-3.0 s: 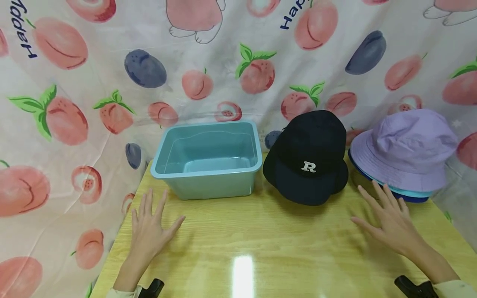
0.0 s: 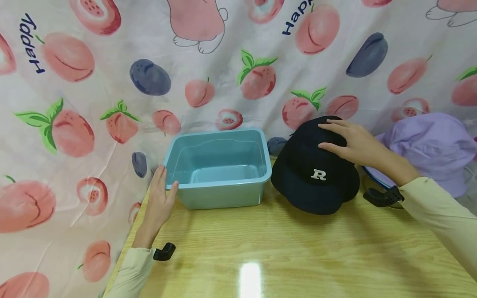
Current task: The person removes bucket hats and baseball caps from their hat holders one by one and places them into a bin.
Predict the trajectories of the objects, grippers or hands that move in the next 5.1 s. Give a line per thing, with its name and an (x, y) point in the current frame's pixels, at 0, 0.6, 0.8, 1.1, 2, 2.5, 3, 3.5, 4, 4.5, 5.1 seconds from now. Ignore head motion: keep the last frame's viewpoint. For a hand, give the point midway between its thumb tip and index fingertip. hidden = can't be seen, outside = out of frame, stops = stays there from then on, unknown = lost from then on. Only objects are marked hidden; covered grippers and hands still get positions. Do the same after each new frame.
dark baseball cap with white R: (320, 165) (320, 167) (321, 167) (322, 166) (320, 159) (320, 143) (303, 129) (275, 122) (252, 127) (230, 133) (218, 139)

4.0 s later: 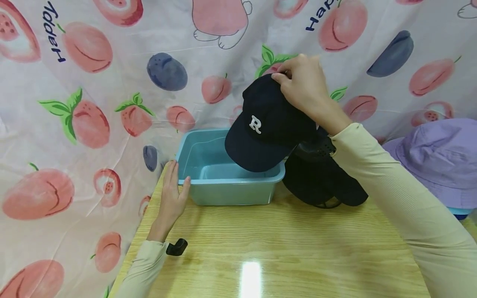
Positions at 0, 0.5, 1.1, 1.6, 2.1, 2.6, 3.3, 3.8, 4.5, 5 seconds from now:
dark baseball cap with white R: (271, 123) (249, 129) (236, 135) (235, 143) (234, 153) (235, 156) (241, 157) (245, 157) stops
right hand: (275, 72) (250, 83) (238, 92) (235, 104) (232, 117) (228, 126) (234, 138) (248, 143) (255, 157) (251, 151)

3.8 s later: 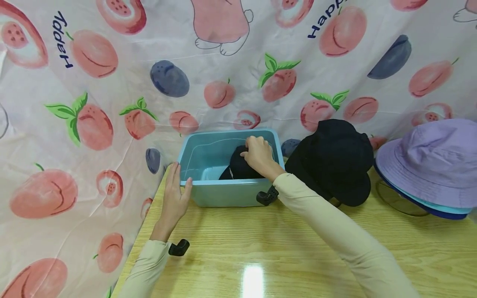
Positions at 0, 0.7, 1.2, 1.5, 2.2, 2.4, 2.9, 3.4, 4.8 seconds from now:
right hand: (246, 152) (254, 166) (250, 161) (254, 153) (266, 144) (270, 143) (284, 137) (304, 129) (341, 137)

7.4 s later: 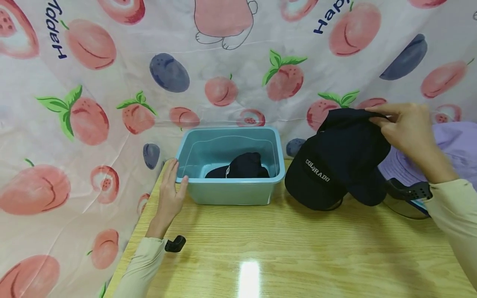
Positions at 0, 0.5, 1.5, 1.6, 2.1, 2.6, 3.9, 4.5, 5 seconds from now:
dark navy baseball cap: (354, 151) (368, 142) (373, 92) (371, 88) (354, 69) (330, 74) (277, 95) (262, 101) (252, 109)
right hand: (370, 113) (389, 97) (399, 41) (397, 35) (376, 13) (352, 19) (285, 47) (270, 58) (261, 66)

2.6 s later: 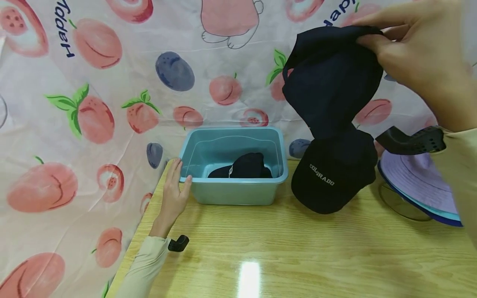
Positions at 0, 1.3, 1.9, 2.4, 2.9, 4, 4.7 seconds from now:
dark navy baseball cap: (334, 86) (278, 104) (264, 109) (254, 116) (247, 124) (243, 139) (238, 148)
right hand: (359, 29) (290, 55) (275, 64) (265, 72) (255, 83) (246, 104) (240, 118)

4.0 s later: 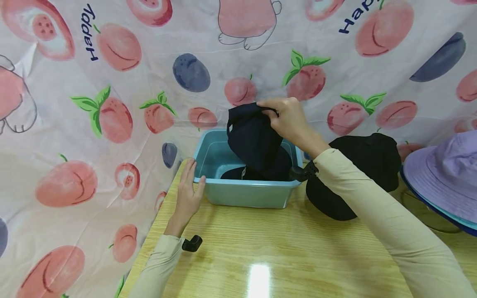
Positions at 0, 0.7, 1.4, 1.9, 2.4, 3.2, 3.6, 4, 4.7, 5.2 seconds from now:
dark navy baseball cap: (257, 142) (252, 151) (247, 157) (245, 160) (245, 159) (241, 160) (241, 160) (244, 160) (249, 160) (249, 160)
right hand: (261, 107) (255, 120) (243, 131) (239, 141) (240, 144) (238, 153) (240, 154) (244, 152) (257, 148) (268, 145)

